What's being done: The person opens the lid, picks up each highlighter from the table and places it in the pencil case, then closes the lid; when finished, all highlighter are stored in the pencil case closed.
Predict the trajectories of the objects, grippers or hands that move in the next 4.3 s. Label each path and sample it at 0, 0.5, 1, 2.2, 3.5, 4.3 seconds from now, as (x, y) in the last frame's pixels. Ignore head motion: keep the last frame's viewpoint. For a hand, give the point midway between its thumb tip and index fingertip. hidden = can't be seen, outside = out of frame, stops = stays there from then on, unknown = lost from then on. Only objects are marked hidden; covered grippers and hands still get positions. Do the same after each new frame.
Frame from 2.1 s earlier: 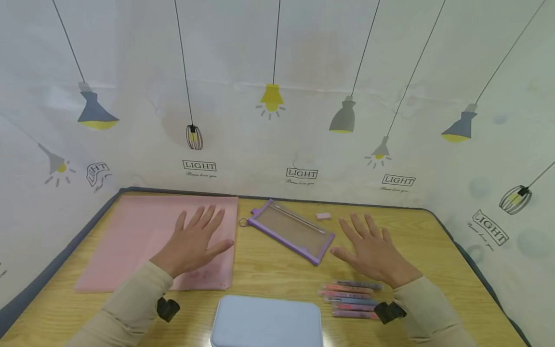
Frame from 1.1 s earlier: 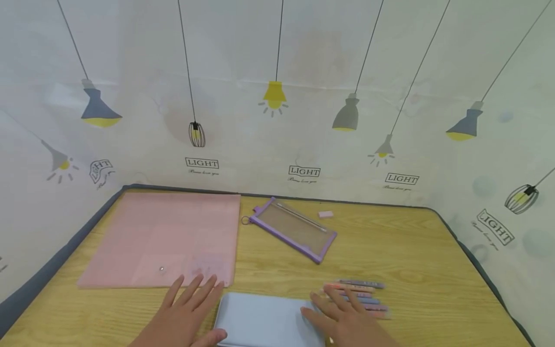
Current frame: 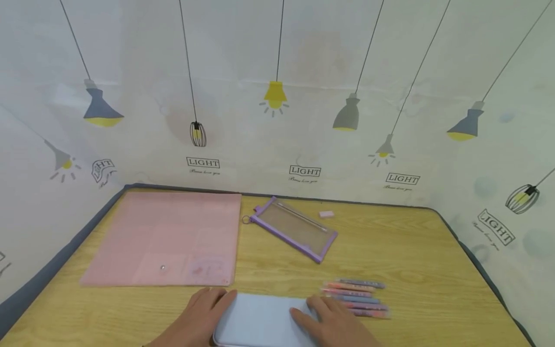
light blue hinged pencil case: (268, 322) (267, 322) (268, 320) (272, 306) stops
gray-blue highlighter: (361, 283) (361, 283) (361, 283) hidden (357, 280) (289, 311)
left hand: (241, 314) (240, 313) (240, 310) (233, 303) stops
right hand: (294, 328) (292, 328) (298, 321) (327, 258) (355, 273) (293, 306)

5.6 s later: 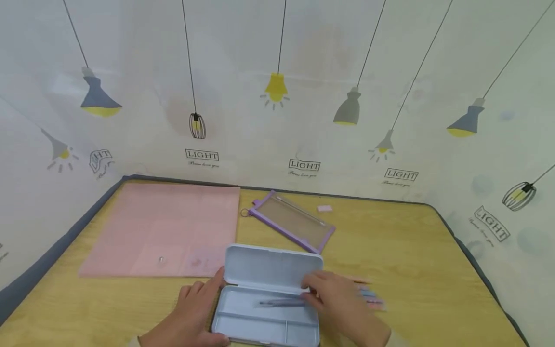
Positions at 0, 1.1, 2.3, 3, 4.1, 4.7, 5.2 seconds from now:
peach highlighter with coral cap: (356, 281) (346, 276) (292, 301) (283, 306) stops
right hand: (303, 287) (351, 275) (302, 300) (292, 301) (351, 276) (348, 281) (348, 281)

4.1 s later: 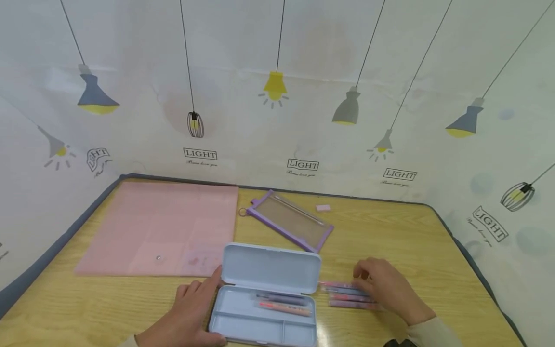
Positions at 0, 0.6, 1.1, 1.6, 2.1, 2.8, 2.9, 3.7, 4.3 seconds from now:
pink highlighter: (340, 284) (340, 285) (341, 285) (341, 284) (332, 296) (291, 308) (290, 309) (281, 315) (285, 313)
right hand: (350, 276) (346, 281) (346, 281) (347, 279) (338, 291) (301, 302) (301, 303) (294, 310) (335, 281)

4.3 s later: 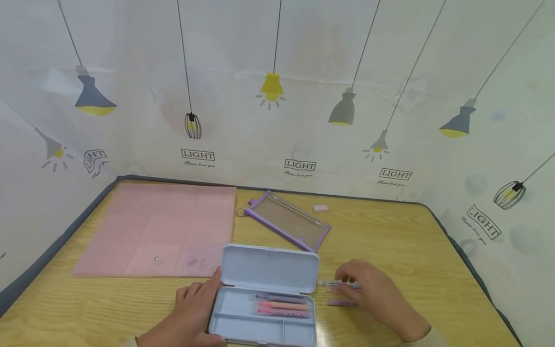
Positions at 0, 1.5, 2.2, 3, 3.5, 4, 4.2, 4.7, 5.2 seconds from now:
light blue highlighter: (343, 284) (310, 297) (244, 320) (239, 330) (246, 334) stops
right hand: (333, 280) (322, 293) (260, 307) (254, 324) (311, 291) (355, 277) (352, 283) (351, 285) (355, 291)

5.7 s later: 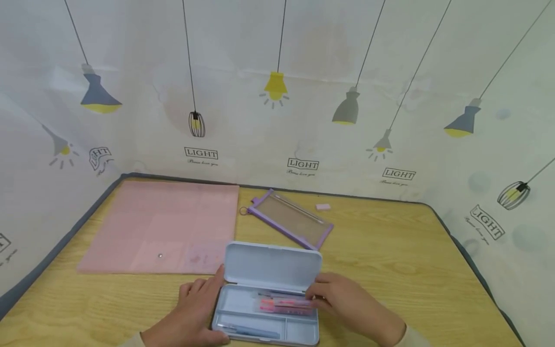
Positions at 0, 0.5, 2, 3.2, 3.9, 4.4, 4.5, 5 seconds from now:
purple highlighter with coral cap: (297, 303) (285, 304) (287, 308) stops
pink highlighter with purple cap: (356, 301) (356, 301) hidden (352, 302) (291, 312) (255, 321) (254, 321) (247, 324)
right hand: (308, 297) (292, 300) (326, 287) (356, 300) (306, 308) (267, 317) (264, 319) (258, 323)

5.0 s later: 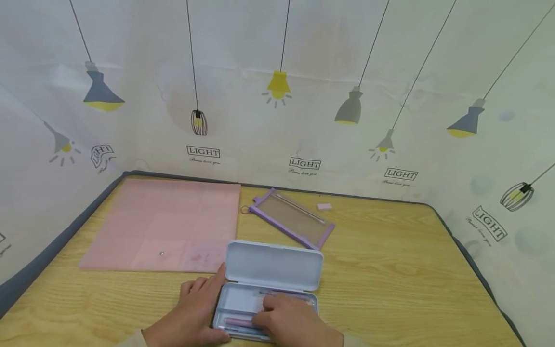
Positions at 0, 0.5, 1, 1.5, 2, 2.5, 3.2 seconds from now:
light blue hinged pencil case: (271, 294) (272, 294) (272, 294) (270, 296) (270, 297) (270, 301) (271, 322)
left hand: (235, 291) (234, 291) (235, 291) (232, 291) (232, 239) (237, 247) (240, 316)
right hand: (259, 323) (271, 291) (309, 246) (308, 251) (309, 253) (309, 257) (301, 322)

